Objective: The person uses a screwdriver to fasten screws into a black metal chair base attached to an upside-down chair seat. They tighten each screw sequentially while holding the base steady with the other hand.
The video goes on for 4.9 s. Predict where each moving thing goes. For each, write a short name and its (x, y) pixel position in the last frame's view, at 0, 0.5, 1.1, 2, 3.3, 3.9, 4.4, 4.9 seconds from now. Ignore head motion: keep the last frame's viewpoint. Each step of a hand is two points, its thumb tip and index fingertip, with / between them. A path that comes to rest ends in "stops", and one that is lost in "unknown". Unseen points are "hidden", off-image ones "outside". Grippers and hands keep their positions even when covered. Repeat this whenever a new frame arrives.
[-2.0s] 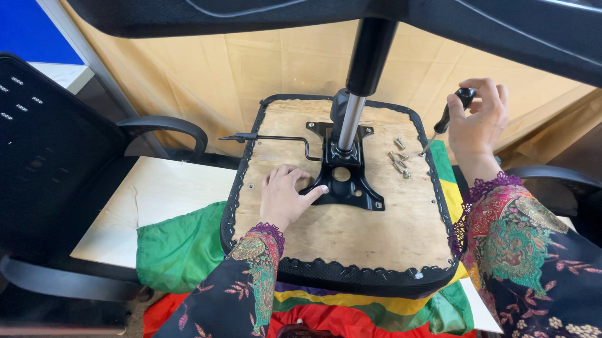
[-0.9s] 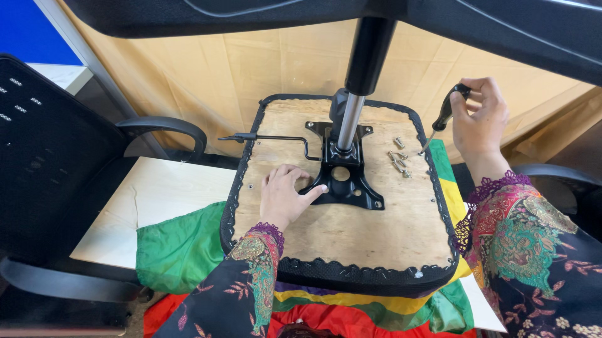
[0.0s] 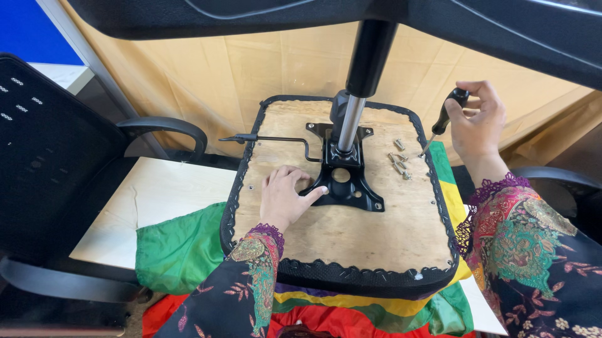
black-handled screwdriver: (441, 123) (444, 123) (442, 125) (440, 124) (454, 147) (412, 176) (401, 189) (401, 189)
right hand: (449, 102)/(458, 87) (461, 98)/(468, 87) (453, 100)/(467, 89) (452, 99)/(467, 86) (475, 142)/(494, 142) (418, 194)/(433, 183) (419, 166)/(419, 163) (406, 168)/(403, 166)

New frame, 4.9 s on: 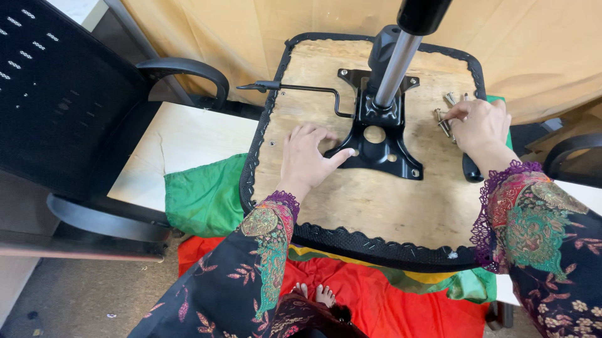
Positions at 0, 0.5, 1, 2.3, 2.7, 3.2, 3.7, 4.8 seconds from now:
black-handled screwdriver: (469, 161) (469, 161) (469, 161) (469, 161) (469, 161) (476, 139) (542, 139) (176, 149)
small silver screw: (445, 119) (400, 133) (347, 150) (338, 153) (340, 155) (334, 149) (340, 150) (342, 148)
left hand: (352, 154)/(333, 142) (351, 170)/(338, 139) (346, 163)/(344, 141) (347, 158)/(338, 149) (347, 159)/(338, 156) (345, 155)/(337, 151) (348, 156)/(342, 150) (347, 159)/(344, 147)
right hand: (451, 121)/(448, 118) (417, 114)/(419, 107) (356, 154)/(354, 148) (345, 150)/(353, 150) (415, 137)/(418, 137) (469, 168)/(497, 150) (544, 135)/(575, 131) (344, 96)/(369, 62)

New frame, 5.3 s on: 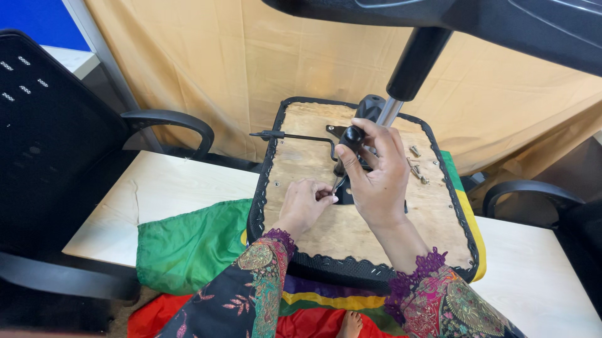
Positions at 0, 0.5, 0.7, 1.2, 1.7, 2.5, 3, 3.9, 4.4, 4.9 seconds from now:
black-handled screwdriver: (343, 160) (333, 152) (334, 151) (338, 150) (341, 149) (339, 151) (343, 154) (340, 155) (342, 154) (340, 159)
right hand: (337, 148)/(352, 124) (325, 155)/(332, 124) (327, 158)/(336, 123) (329, 151)/(341, 120) (329, 148)/(347, 121) (328, 142)/(345, 121) (332, 140)/(351, 124) (340, 137)/(344, 120) (344, 134)/(347, 116) (332, 139)/(345, 127)

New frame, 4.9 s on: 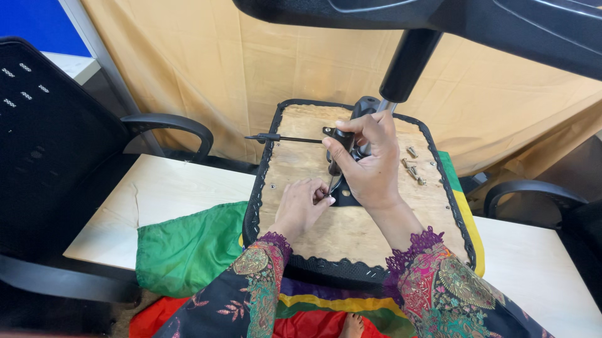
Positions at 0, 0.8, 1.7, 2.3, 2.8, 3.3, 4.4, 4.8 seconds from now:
right hand: (328, 142)/(341, 130) (324, 143)/(331, 131) (337, 138)/(341, 127) (322, 145)/(331, 127) (323, 138)/(328, 125) (332, 135)/(331, 113) (341, 137)/(345, 117) (330, 138)/(346, 124)

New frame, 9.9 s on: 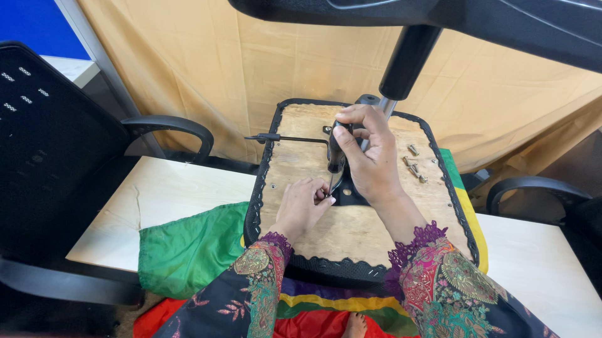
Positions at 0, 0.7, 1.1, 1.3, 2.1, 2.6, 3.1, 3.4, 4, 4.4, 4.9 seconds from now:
right hand: (335, 130)/(341, 122) (336, 134)/(338, 118) (328, 138)/(345, 124) (336, 132)/(340, 119) (337, 132)/(342, 121) (344, 125)/(345, 118) (331, 132)/(347, 129) (347, 128)/(348, 116) (353, 124)/(357, 116) (336, 131)/(350, 125) (330, 133)/(344, 128)

